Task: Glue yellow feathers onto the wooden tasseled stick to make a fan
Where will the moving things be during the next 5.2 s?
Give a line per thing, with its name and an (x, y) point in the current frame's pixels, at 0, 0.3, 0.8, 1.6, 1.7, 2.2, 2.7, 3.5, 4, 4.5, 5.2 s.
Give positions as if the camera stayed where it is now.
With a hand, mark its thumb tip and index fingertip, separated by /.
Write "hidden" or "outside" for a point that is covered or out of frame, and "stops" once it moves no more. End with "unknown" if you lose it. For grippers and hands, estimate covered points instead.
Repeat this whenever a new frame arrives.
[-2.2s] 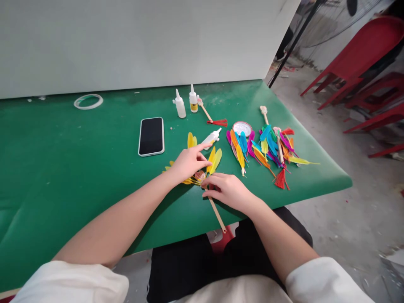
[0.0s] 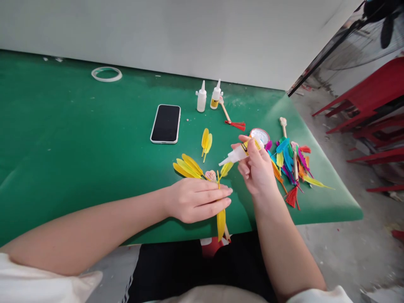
white glue bottle with yellow label: (243, 151) (241, 152) (241, 152) (240, 150) (239, 149) (236, 151) (236, 153) (235, 153) (235, 154) (243, 151) (245, 154)
golden yellow feather: (221, 220) (221, 219) (221, 218) (221, 217) (221, 217) (220, 214) stops
left hand: (220, 206)/(227, 205) (218, 205)/(227, 205) (216, 203)/(227, 204) (218, 202)/(228, 201) (218, 202)/(227, 200) (217, 198)/(227, 196) stops
right hand: (253, 139)/(239, 138) (252, 140)/(238, 135) (237, 150)/(232, 145) (248, 141)/(234, 141) (248, 140)/(233, 140) (239, 145)/(229, 139) (249, 140)/(228, 140) (242, 143)/(229, 150) (244, 141)/(229, 146) (258, 138)/(235, 143) (232, 148)/(243, 158)

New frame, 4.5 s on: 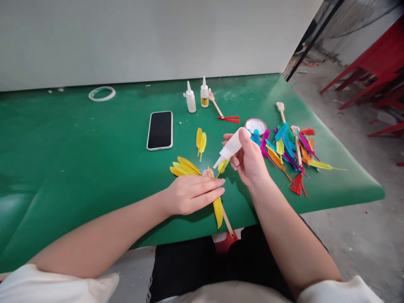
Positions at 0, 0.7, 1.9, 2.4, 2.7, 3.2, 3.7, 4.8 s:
white glue bottle with yellow label: (232, 146) (235, 147) (237, 146) (237, 151) (231, 152) (230, 153) (233, 152) (235, 156)
golden yellow feather: (218, 209) (218, 209) (218, 209) (221, 223) stops
left hand: (212, 195)/(223, 192) (211, 195)/(222, 193) (211, 195)/(222, 193) (217, 211)/(227, 207) stops
right hand: (245, 129)/(225, 138) (221, 144)/(235, 152) (254, 125)/(229, 131) (253, 125)/(232, 148) (246, 129)/(227, 151) (242, 131)/(225, 152) (243, 133)/(227, 153) (233, 144)/(232, 162)

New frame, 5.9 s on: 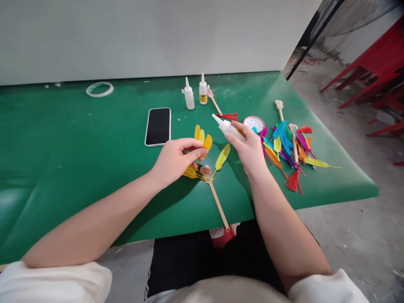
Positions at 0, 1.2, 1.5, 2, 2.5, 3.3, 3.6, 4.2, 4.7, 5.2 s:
golden yellow feather: (206, 146) (219, 152) (220, 155) stops
left hand: (208, 152)/(207, 152) (222, 157)/(216, 159) (215, 156)/(212, 159) (202, 181)/(203, 181) (210, 191)/(211, 180) stops
right hand: (227, 134)/(230, 122) (225, 135)/(224, 136) (219, 146)/(226, 155) (219, 148)/(226, 156) (218, 149)/(224, 155) (228, 143)/(226, 142) (225, 148)/(222, 141) (217, 154)/(219, 137) (218, 153)/(217, 140) (218, 153)/(216, 141)

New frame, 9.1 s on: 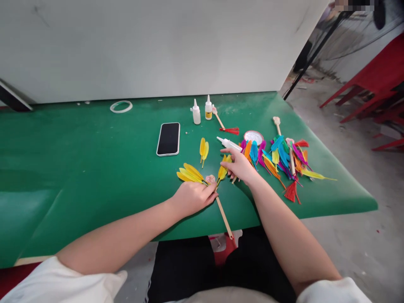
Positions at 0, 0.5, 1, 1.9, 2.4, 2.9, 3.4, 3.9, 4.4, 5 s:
white glue bottle with yellow label: (230, 145) (230, 145) (230, 145) (230, 145) (230, 145) (230, 145) (230, 145) (232, 147) (233, 141) (238, 134)
left hand: (216, 194)/(216, 183) (184, 133)/(171, 120) (182, 135)/(166, 119) (169, 157)/(169, 149) (212, 189)/(215, 183) (224, 200)/(232, 200) (225, 202)/(232, 207) (207, 154)/(199, 149) (203, 153)/(200, 147) (202, 147)/(200, 148)
right hand: (221, 163)/(220, 152) (221, 163)/(220, 152) (222, 163)/(220, 152) (222, 160)/(220, 153) (245, 139)/(224, 140) (241, 140)/(219, 140) (244, 140)/(222, 140) (235, 146)/(233, 142) (231, 147)/(233, 140) (236, 139)/(239, 132)

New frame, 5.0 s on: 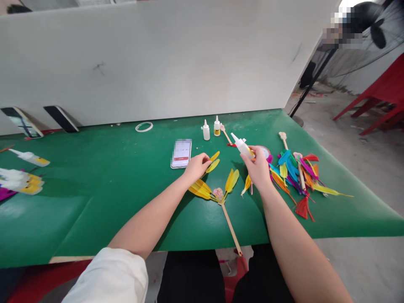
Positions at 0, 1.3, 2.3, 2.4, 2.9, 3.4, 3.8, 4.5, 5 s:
white glue bottle with yellow label: (244, 149) (249, 160) (329, 148) (346, 149) (341, 169) (308, 174) (263, 173) (270, 177) (268, 177)
golden yellow feather: (214, 157) (194, 156) (198, 154) stops
pale yellow feather: (213, 166) (213, 166) (213, 166) (213, 166) (213, 166) (224, 157) (238, 161) (223, 166) (227, 172)
left hand: (211, 161)/(210, 162) (201, 160)/(198, 161) (210, 163)/(212, 150) (213, 162)/(217, 149) (223, 163)/(222, 144) (220, 164)/(220, 147) (240, 166)/(239, 165) (226, 169)/(222, 169) (230, 178)/(225, 177)
right hand: (242, 154)/(246, 147) (244, 154)/(245, 157) (342, 136)/(325, 143) (363, 138)/(344, 145) (327, 164)/(343, 158) (288, 178)/(298, 167) (246, 182)/(257, 167) (258, 176)/(266, 168) (256, 177)/(263, 168)

